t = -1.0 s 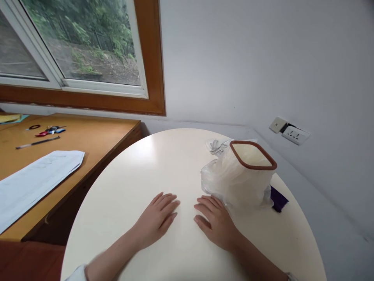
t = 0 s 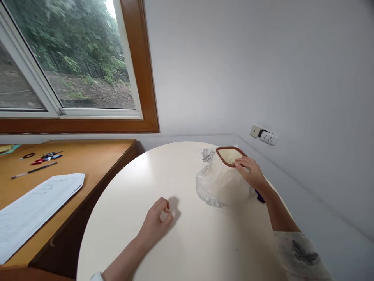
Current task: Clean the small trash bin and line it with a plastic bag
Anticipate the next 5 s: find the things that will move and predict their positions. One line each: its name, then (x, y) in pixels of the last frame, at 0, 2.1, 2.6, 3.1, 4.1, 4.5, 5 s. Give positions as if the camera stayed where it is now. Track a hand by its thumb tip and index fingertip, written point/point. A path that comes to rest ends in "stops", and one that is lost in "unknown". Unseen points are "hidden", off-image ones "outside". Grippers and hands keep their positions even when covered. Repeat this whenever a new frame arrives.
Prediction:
small cream trash bin: (228, 176) hidden (158, 176) (158, 174) (164, 177) (166, 174) (166, 174)
brown bin rim ring: (232, 157) (169, 160) (195, 186) (205, 195) (210, 199) stops
translucent white bin liner: (219, 183) hidden (163, 191) (164, 190) (170, 193) (170, 192) (174, 184)
right hand: (237, 165)/(234, 164) (172, 177)/(174, 181) (196, 202)/(196, 203) (204, 210)/(207, 212) (199, 171)/(199, 170) (196, 175)/(197, 176) (199, 156)/(197, 157)

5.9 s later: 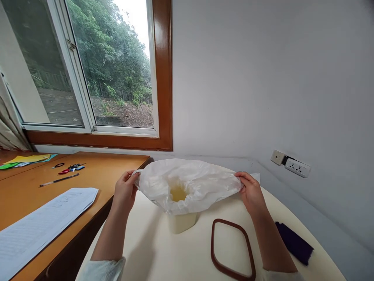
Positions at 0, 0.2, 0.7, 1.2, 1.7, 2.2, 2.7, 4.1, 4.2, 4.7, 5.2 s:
translucent white bin liner: (188, 186) (191, 183) (198, 191) (198, 194) (217, 196) (227, 194) (221, 196) (192, 220) (194, 223) (207, 241) (211, 233)
right hand: (238, 177)/(236, 176) (246, 174)/(243, 169) (244, 174)/(246, 171) (216, 186)/(204, 187) (229, 185)/(223, 180) (254, 175)/(254, 171) (267, 172)/(271, 167) (220, 202)/(214, 199) (226, 203)/(219, 199) (213, 207)/(209, 180) (206, 189)/(202, 188)

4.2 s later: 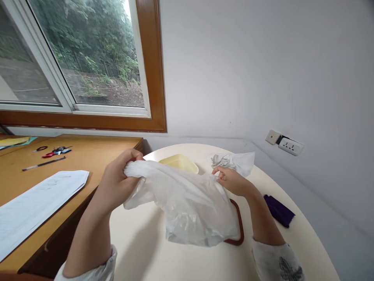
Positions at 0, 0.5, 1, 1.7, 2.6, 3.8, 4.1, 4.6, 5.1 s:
translucent white bin liner: (187, 201) hidden (200, 215) (240, 196) (244, 196) (241, 186) (247, 187) (251, 187) (232, 173)
left hand: (139, 171)/(140, 167) (162, 180)/(162, 175) (197, 184)/(178, 148) (204, 198)/(211, 189) (181, 196)/(188, 208) (208, 217)/(218, 221) (206, 219)/(215, 227) (200, 219)/(204, 227) (176, 193)/(186, 183)
right hand: (219, 181)/(213, 177) (207, 186)/(203, 159) (199, 169)/(195, 168) (278, 151)/(281, 157) (289, 155)/(290, 166) (270, 152)/(277, 168) (292, 156)/(299, 169) (305, 161)/(307, 169) (287, 153)/(292, 157)

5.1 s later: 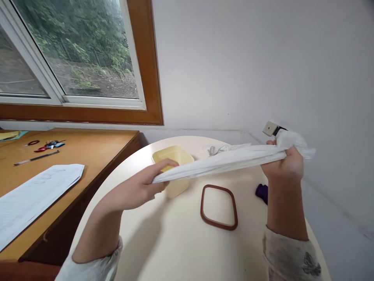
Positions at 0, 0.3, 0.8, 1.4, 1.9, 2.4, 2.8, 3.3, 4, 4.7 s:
small cream trash bin: (174, 170) (174, 170) (174, 170) (174, 170) (174, 170) (187, 175) stops
translucent white bin liner: (225, 162) (201, 149) (144, 151) (135, 177) stops
left hand: (169, 183)/(179, 173) (141, 162)/(148, 157) (133, 163)/(138, 155) (144, 167)/(145, 162) (160, 163)/(161, 152) (173, 166)/(176, 161) (177, 185)/(180, 167) (176, 183)/(178, 180) (171, 186)/(176, 178) (167, 163)/(168, 152)
right hand: (282, 142)/(287, 145) (259, 141)/(262, 139) (253, 138)/(242, 128) (244, 142)/(237, 134) (239, 146)/(236, 144) (228, 158)/(223, 153) (227, 158)/(226, 150) (216, 156)/(216, 141) (228, 132)/(227, 130) (214, 87)/(221, 82)

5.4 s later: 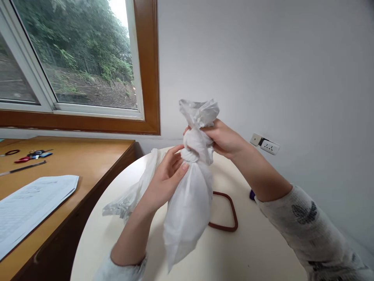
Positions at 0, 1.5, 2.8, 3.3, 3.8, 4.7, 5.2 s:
knotted white plastic bag: (191, 187) (181, 192) (178, 192) (175, 199) (174, 198) (176, 199) (188, 199)
left hand: (190, 162)/(188, 146) (182, 160)/(182, 165) (176, 155)/(173, 160) (178, 157)/(176, 161) (175, 154)/(172, 159) (175, 161)/(177, 166) (171, 159)/(174, 160)
right hand: (193, 136)/(195, 131) (191, 161)/(187, 164) (193, 164)/(190, 164) (182, 165)/(185, 168) (178, 167)/(191, 173) (180, 171)/(188, 174) (187, 161)/(189, 169)

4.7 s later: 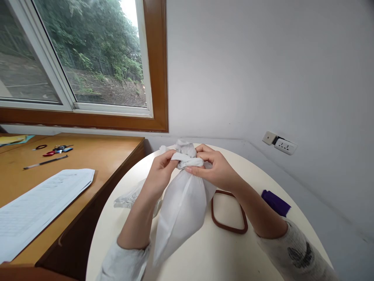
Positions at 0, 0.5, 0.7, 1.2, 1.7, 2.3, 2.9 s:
knotted white plastic bag: (183, 199) (195, 199) (194, 197) (192, 199) (199, 199) (194, 206) (206, 202)
left hand: (182, 159)/(184, 164) (178, 157)/(181, 158) (182, 155)/(181, 162) (187, 156)/(191, 156) (179, 157)/(177, 165) (176, 155)/(172, 163) (177, 155)/(174, 162)
right hand: (187, 169)/(196, 173) (195, 159)/(197, 168) (195, 158)/(200, 166) (202, 163)/(199, 168) (202, 159)/(198, 165) (200, 168)/(200, 176) (204, 163)/(207, 168)

